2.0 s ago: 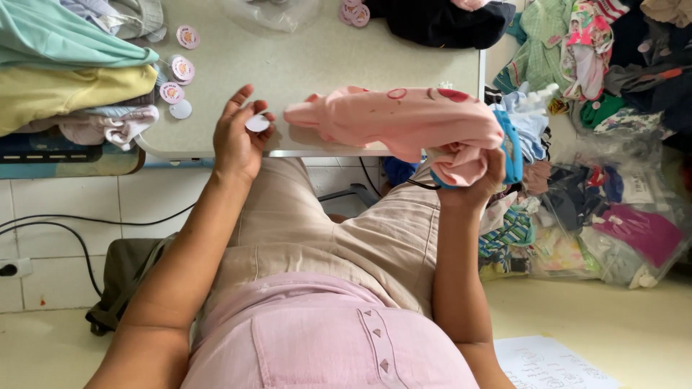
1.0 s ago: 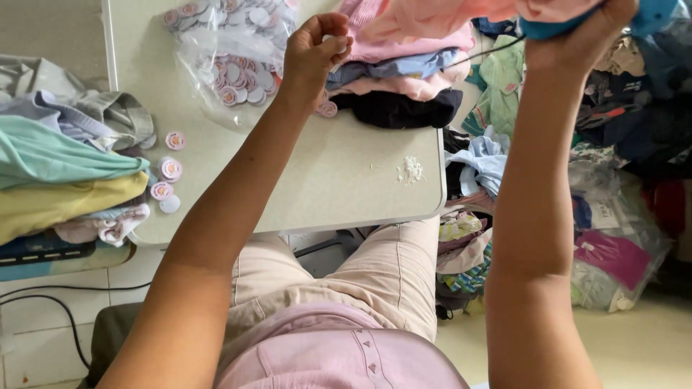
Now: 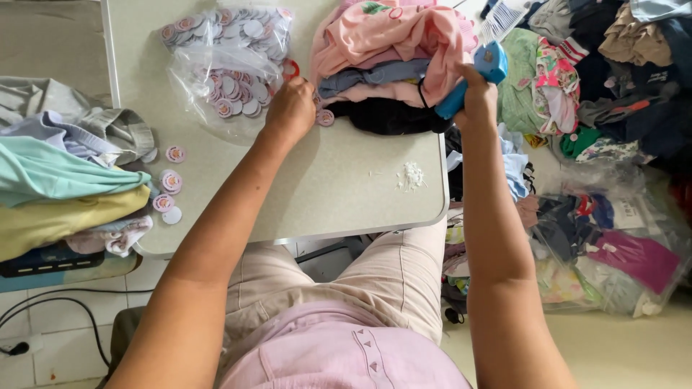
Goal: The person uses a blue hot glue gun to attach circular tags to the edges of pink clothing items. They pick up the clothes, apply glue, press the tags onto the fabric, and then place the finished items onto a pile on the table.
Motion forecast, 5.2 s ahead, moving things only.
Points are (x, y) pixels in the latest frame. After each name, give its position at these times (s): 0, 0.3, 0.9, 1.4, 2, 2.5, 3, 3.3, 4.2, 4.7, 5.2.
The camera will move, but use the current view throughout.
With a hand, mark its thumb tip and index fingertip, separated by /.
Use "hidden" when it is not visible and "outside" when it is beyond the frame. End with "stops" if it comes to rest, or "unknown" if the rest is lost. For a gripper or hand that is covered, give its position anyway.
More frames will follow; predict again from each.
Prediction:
blue tagging gun: (482, 73) (512, 111) (385, 228) (381, 216) (382, 209) (370, 203) (372, 199) (377, 200) (427, 217) (428, 219) (435, 220)
left hand: (303, 99)/(308, 98) (317, 139)/(317, 123) (315, 185)/(325, 184) (244, 135)/(237, 109) (291, 163)/(277, 130) (307, 184)/(306, 166) (296, 156)/(253, 129) (328, 184)/(297, 152) (397, 182)/(392, 142) (389, 191)/(373, 154) (379, 180)/(383, 172)
right hand: (461, 68)/(464, 66) (491, 95)/(500, 98) (375, 225)/(373, 219) (370, 217)/(365, 207) (376, 202)/(362, 200) (364, 197)/(350, 200) (363, 198)/(351, 198) (370, 198)/(358, 196) (432, 208)/(417, 206) (434, 211)/(418, 208) (439, 212)/(423, 207)

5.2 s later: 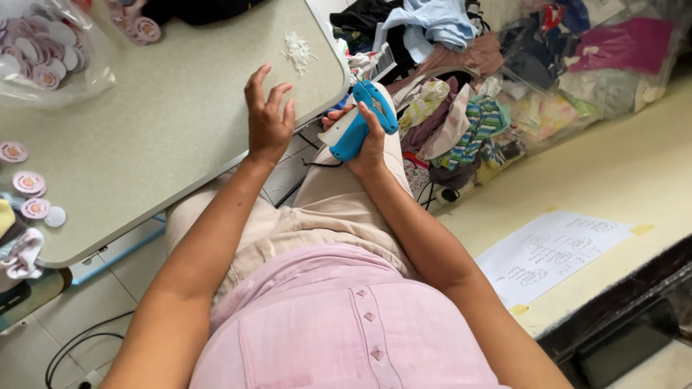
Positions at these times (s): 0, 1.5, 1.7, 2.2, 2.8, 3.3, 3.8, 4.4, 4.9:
blue tagging gun: (364, 117) (424, 158) (417, 163) (409, 156) (409, 128) (420, 123) (416, 153) (438, 124) (410, 138)
small white garment with pink spots: (452, 122) (452, 122) (452, 122) (452, 122) (452, 122) (417, 92) (425, 107) (436, 87) (421, 75)
blue and green striped garment: (476, 130) (476, 130) (476, 130) (476, 130) (476, 130) (476, 130) (476, 130) (490, 64) (409, 25)
mint green garment with white dotted part: hidden (478, 84) (478, 84) (478, 84) (478, 84) (478, 84) (478, 84) (478, 84) (425, 107)
left hand: (291, 101)/(290, 89) (378, 117)/(390, 109) (385, 120)/(393, 115) (400, 126)/(399, 129) (406, 119)/(404, 125) (394, 123)/(401, 100) (400, 124)/(405, 106) (411, 117)/(411, 83) (390, 103)/(383, 61)
right hand: (363, 106)/(347, 108) (422, 144)/(418, 147) (415, 149)/(413, 153) (401, 147)/(403, 148) (402, 125)/(415, 130) (417, 124)/(408, 117) (407, 147)/(410, 146) (427, 125)/(426, 111) (400, 124)/(404, 135)

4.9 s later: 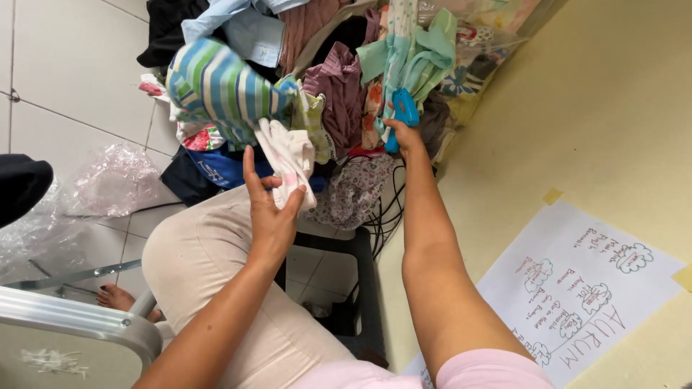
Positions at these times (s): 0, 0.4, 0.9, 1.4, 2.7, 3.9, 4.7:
blue tagging gun: (402, 112) (389, 112) (369, 206) (410, 94) outside outside outside
small white garment with pink spots: (289, 162) (310, 172) (284, 188) (301, 173) outside outside outside
blue and green striped garment: (222, 89) (251, 79) (251, 79) (251, 79) hidden hidden hidden
mint green garment with white dotted part: (397, 59) (387, 69) (335, 130) (271, 120) stops
light green garment: (432, 56) (432, 56) (432, 56) (427, 72) outside stops
left hand: (298, 188)/(244, 150) (306, 199)/(288, 162) (302, 184)/(292, 156) (312, 193)/(295, 165) outside outside outside
right hand: (373, 111)/(396, 105) (370, 121)/(386, 116) (348, 233)/(328, 210) (387, 95)/(395, 90) outside outside outside

